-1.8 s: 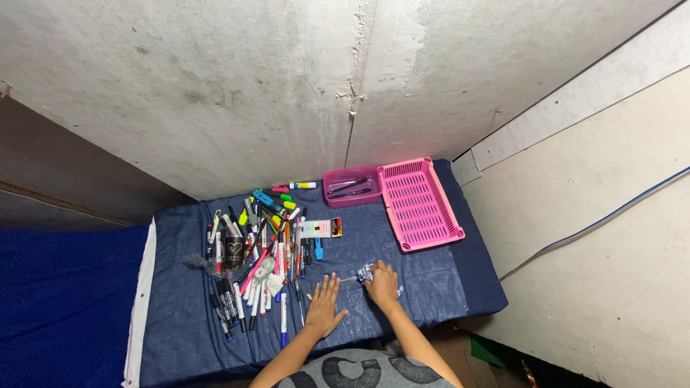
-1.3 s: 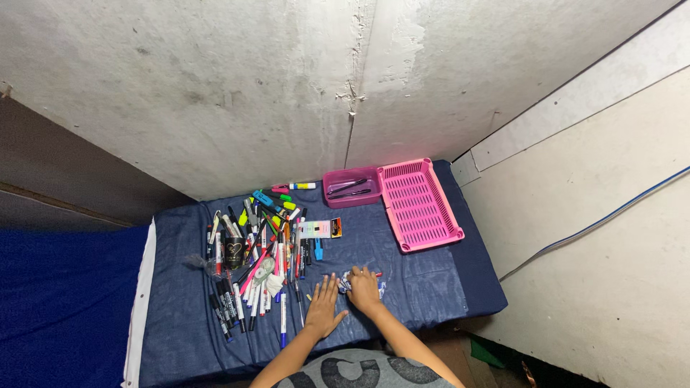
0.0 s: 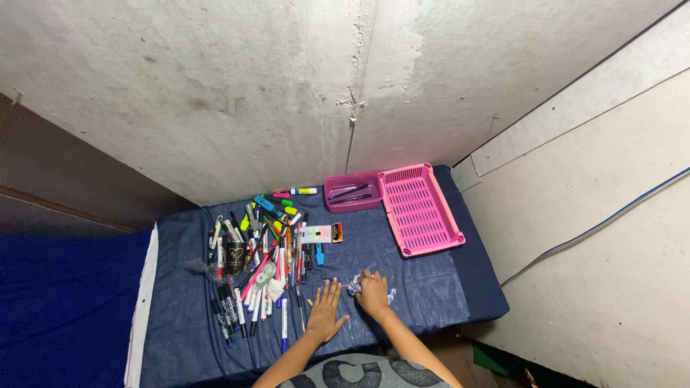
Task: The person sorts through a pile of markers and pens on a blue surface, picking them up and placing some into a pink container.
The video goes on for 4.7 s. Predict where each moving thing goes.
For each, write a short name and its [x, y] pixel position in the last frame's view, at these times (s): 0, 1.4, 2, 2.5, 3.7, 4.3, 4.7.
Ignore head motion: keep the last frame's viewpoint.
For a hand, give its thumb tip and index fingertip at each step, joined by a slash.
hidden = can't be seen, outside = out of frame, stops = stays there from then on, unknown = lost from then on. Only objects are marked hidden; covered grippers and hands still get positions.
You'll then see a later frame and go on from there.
blue and white patterned cloth: [356, 286] [362, 285] [376, 280] [366, 284] [359, 285] [377, 280] [376, 280]
right hand: [359, 293]/[359, 282] [365, 290]/[365, 277] [377, 287]/[381, 275] [370, 289]/[370, 279] [363, 290]/[363, 279] [378, 286]/[382, 275] [377, 287]/[381, 275]

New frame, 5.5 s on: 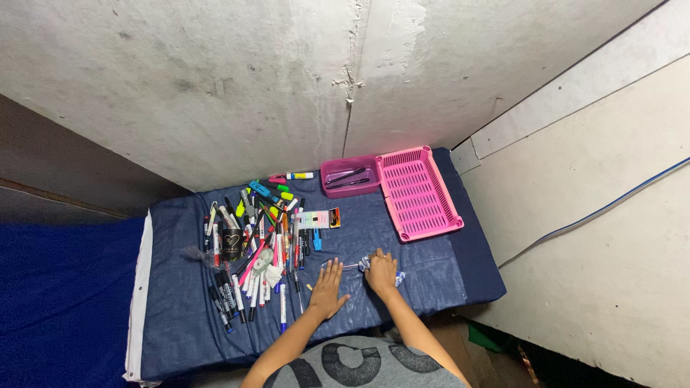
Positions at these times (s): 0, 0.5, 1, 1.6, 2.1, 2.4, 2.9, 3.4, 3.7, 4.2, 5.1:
blue and white patterned cloth: [365, 264] [354, 267] [346, 269] [366, 264] [365, 264] [365, 263] [380, 263] [384, 258] [386, 258] [390, 254] [387, 252]
clear pen with red cap: [350, 265] [346, 266] [352, 263] [351, 264] [351, 264] [350, 263] [352, 264] [352, 269] [347, 222] [352, 177] [345, 177]
left hand: [350, 296]/[339, 263] [350, 296]/[339, 263] [350, 296]/[338, 263] [350, 295]/[339, 261] [350, 294]/[339, 261] [350, 294]/[339, 260] [350, 294]/[340, 261] [329, 269]/[333, 262] [331, 229]/[333, 228] [342, 171]/[342, 178] [283, 212]/[280, 202]
right hand: [369, 270]/[370, 259] [360, 272]/[359, 262] [351, 275]/[351, 265] [369, 270]/[371, 257] [369, 271]/[371, 259] [367, 271]/[369, 259] [380, 266]/[385, 256] [384, 264]/[389, 252] [384, 265]/[391, 252] [387, 262]/[395, 250] [386, 260]/[391, 247]

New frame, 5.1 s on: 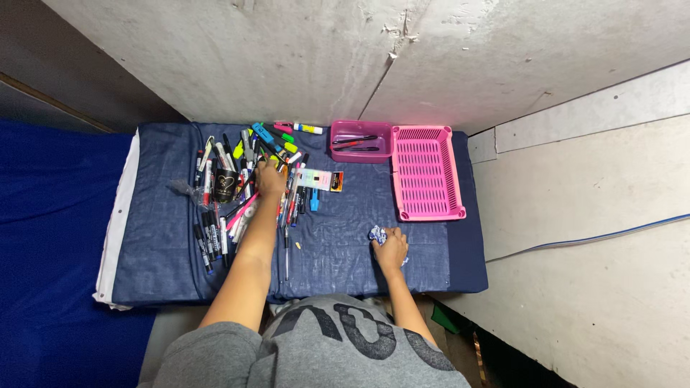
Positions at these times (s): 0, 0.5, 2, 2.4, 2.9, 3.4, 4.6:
blue and white patterned cloth: [377, 234] [378, 234] [379, 245] [378, 257] [357, 247] [343, 246] [356, 245]
left hand: [280, 171]/[278, 160] [287, 172]/[287, 161] [332, 236]/[337, 233] [331, 244]/[337, 238] [330, 244]/[337, 239] [329, 269]/[333, 240] [326, 272]/[326, 239]
right hand: [375, 241]/[383, 230] [375, 242]/[383, 229] [380, 246]/[381, 232] [369, 269]/[380, 245] [361, 252]/[362, 240] [349, 250]/[349, 232] [361, 249]/[364, 236]

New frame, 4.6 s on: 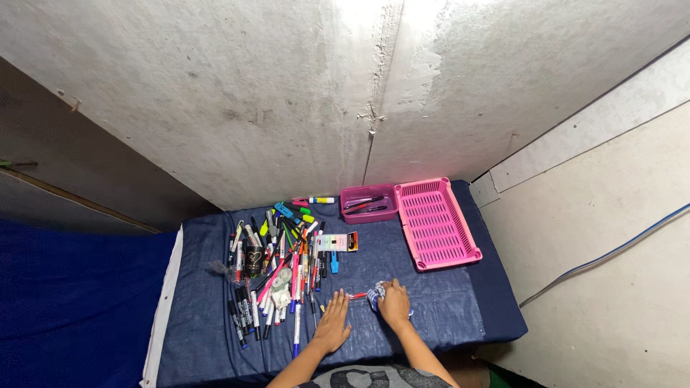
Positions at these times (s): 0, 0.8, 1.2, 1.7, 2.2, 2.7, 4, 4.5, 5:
blue and white patterned cloth: [376, 294] [379, 293] [356, 304] [372, 297] [377, 297] [360, 297] [377, 293] [362, 296] [367, 293]
right hand: [382, 298]/[382, 284] [383, 295]/[385, 281] [362, 310]/[359, 295] [379, 299]/[378, 286] [383, 298]/[384, 285] [366, 299]/[364, 284] [386, 294]/[382, 284] [359, 309]/[364, 288] [370, 297]/[369, 289]

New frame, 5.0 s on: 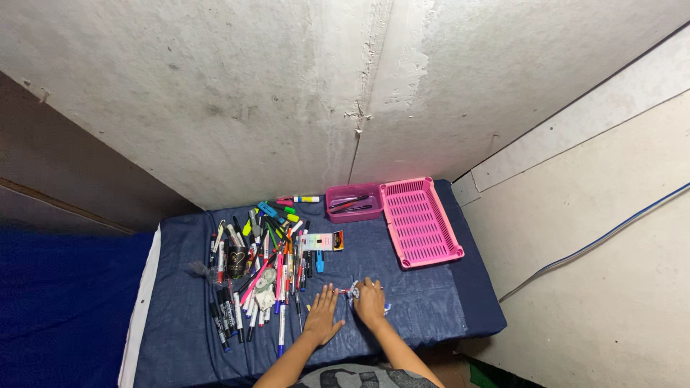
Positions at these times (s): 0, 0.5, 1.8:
blue and white patterned cloth: [355, 291] [372, 288] [353, 291]
right hand: [357, 295]/[357, 287] [374, 291]/[376, 282] [355, 295]/[356, 287]

